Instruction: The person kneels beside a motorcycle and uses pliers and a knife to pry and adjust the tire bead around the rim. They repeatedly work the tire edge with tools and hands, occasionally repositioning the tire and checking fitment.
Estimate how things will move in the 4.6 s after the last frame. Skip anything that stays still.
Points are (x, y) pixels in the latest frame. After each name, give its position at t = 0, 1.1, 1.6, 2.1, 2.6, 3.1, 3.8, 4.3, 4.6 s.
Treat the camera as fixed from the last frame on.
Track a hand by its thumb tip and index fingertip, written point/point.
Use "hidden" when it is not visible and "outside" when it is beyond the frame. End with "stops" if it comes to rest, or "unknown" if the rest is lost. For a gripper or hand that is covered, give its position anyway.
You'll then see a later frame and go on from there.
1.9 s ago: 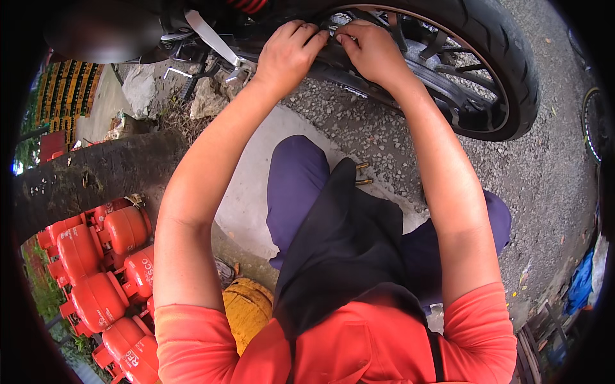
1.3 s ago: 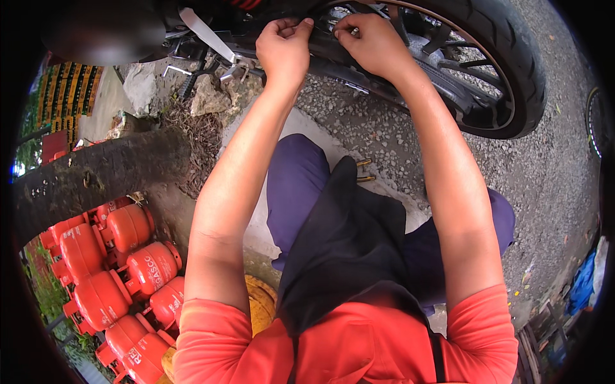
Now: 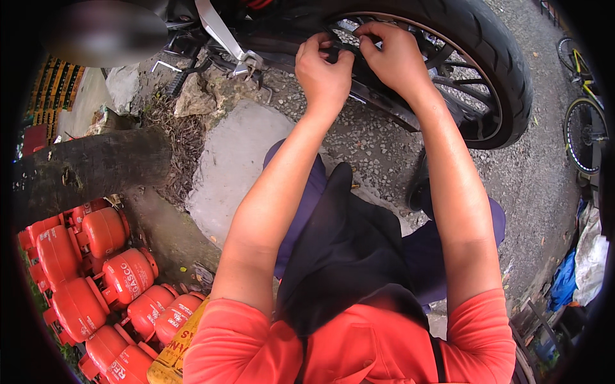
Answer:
left hand: (346, 51)/(329, 36) (347, 53)/(332, 53) (345, 56)/(337, 58) (331, 47)/(337, 51) (344, 44)/(329, 46) (337, 56)/(331, 52) (334, 34)/(329, 30) (322, 116)/(313, 110) (338, 171)/(328, 158)
right hand: (363, 39)/(360, 31) (358, 46)/(354, 50) (357, 48)/(352, 49) (355, 47)/(352, 46) (332, 60)/(329, 61) (355, 49)/(348, 39) (347, 54)/(344, 45) (396, 158)/(391, 152) (395, 189)/(402, 185)

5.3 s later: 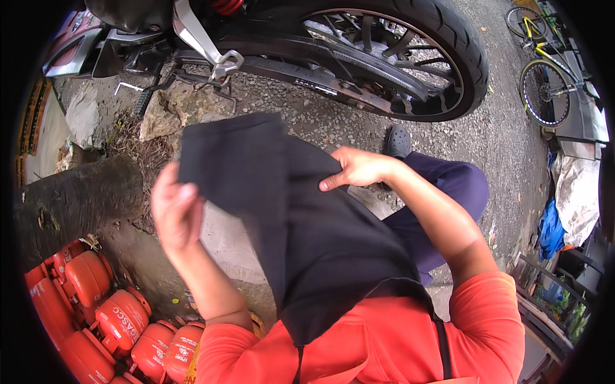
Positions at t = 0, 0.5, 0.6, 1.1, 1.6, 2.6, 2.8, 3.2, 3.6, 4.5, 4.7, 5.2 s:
pliers with yellow and black handles: (330, 175) (330, 175) (330, 175) (330, 175) (345, 185) (543, 333) hidden hidden outside hidden hidden outside
left hand: (190, 192)/(194, 158) outside outside (173, 217)/(178, 220) (307, 185)/(308, 174) (395, 377)/(375, 320) outside/(474, 370) (168, 191)/(167, 164) (149, 242)/(153, 208) (155, 270)/(158, 241) (167, 266)/(170, 247) (182, 258)/(178, 242)
right hand: (322, 190)/(318, 181) (439, 354)/(442, 336) (445, 347)/(452, 328) (418, 231)/(405, 200) (449, 221)/(456, 189) (508, 320)/(560, 242) (474, 377)/(496, 333) outside outside unknown

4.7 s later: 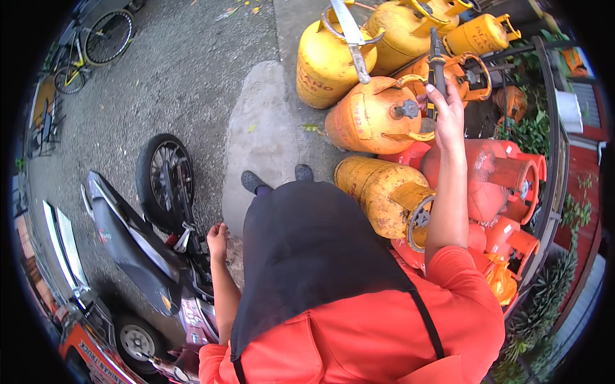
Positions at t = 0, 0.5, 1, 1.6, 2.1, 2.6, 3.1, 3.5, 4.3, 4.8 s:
pliers with yellow and black handles: (437, 69) (422, 126) (420, 106) (422, 101) (419, 112) (419, 112) (419, 112) (419, 112) (419, 112) (448, 132)
left hand: (223, 224)/(225, 224) (224, 220)/(225, 222) (235, 219)/(232, 219) (238, 225)/(235, 226) (234, 222)/(232, 223) (236, 226)/(235, 228) (189, 217)/(191, 220) (180, 206)/(182, 212) (244, 172)/(244, 175) (228, 161)/(228, 163)
right hand: (429, 84)/(431, 77) (423, 139)/(437, 124) (417, 117)/(425, 103) (415, 110)/(433, 95) (427, 79)/(433, 73) (326, 160)/(324, 150) (302, 140)/(305, 134) (254, 174)/(256, 168) (334, 86)/(335, 75) (453, 146)/(457, 129)

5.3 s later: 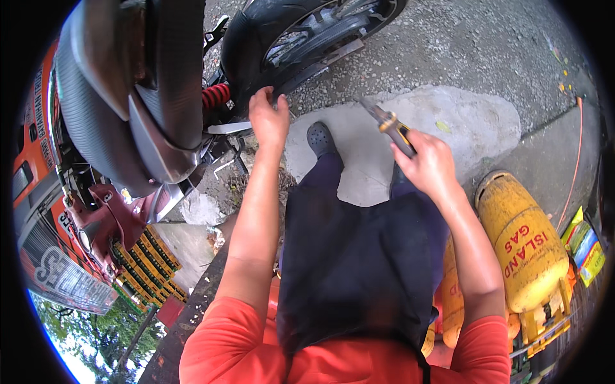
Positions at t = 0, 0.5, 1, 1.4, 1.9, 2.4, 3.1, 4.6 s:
pliers with yellow and black handles: (393, 128) (319, 47) (310, 49) (310, 55) (299, 65) (323, 63) (307, 98) (308, 84)
left hand: (283, 96)/(271, 90) (277, 74)/(267, 68) (276, 67)/(272, 65) (278, 64)/(273, 63) (276, 63)/(273, 65) (276, 64)/(271, 62) (270, 64)/(265, 62) (269, 64)/(263, 66)
right hand: (398, 148)/(410, 146) (338, 55)/(335, 47) (330, 56)/(331, 49) (329, 64)/(328, 57) (318, 78)/(318, 76) (341, 74)/(339, 67) (313, 107)/(311, 110) (314, 86)/(311, 90)

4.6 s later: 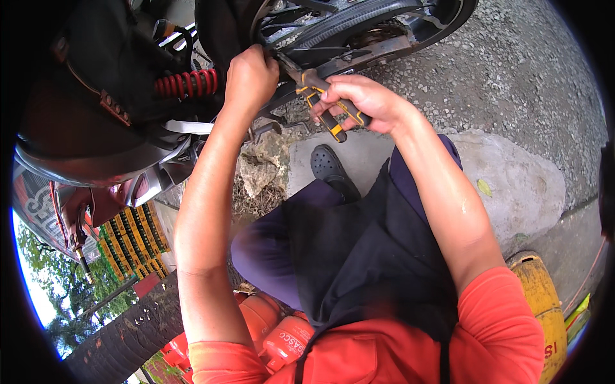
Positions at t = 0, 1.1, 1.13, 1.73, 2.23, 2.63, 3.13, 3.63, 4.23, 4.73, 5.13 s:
pliers with yellow and black handles: (319, 91) (304, 41) (304, 41) (308, 44) (304, 49) (312, 49) (334, 41) (314, 45) (316, 46) (321, 42) (322, 42)
left hand: (270, 56)/(264, 58) (273, 60)/(269, 60) (273, 59)/(269, 59) (275, 58)/(268, 60) (270, 57)/(270, 58) (264, 51)/(269, 46) (277, 59)/(268, 60) (285, 53)/(282, 53) (283, 53)/(281, 52) (280, 52)/(279, 51) (278, 51)/(276, 52)
right hand: (324, 95)/(319, 101) (340, 35)/(334, 25) (338, 34)/(331, 24) (345, 41)/(332, 29) (333, 47)/(327, 35) (342, 50)/(328, 33) (359, 59)/(366, 47) (340, 56)/(336, 42) (344, 55)/(333, 38) (340, 56)/(342, 34) (344, 59)/(357, 57)

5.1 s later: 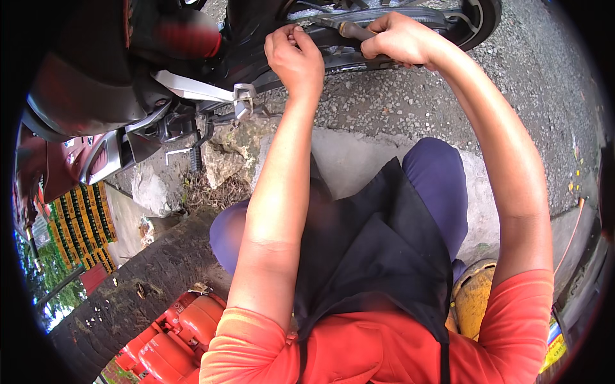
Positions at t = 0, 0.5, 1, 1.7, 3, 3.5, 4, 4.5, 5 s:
pliers with yellow and black handles: (352, 31) (353, 49) (349, 60) (396, 29) (312, 20) (330, 9) outside outside (312, 4)
left hand: (299, 27)/(294, 29) (300, 28)/(294, 27) (303, 21)/(302, 17) (340, 31)/(320, 31) (336, 31)/(334, 36) (340, 33)/(336, 36) (326, 33)/(320, 31) (324, 34)/(318, 32) (310, 32)/(307, 31)
right hand: (370, 52)/(379, 54) (363, 74)/(371, 59) (361, 90)/(369, 66) (417, 51)/(422, 38) (333, 7)/outside (366, 6)/outside (354, 15)/(372, 14) outside outside

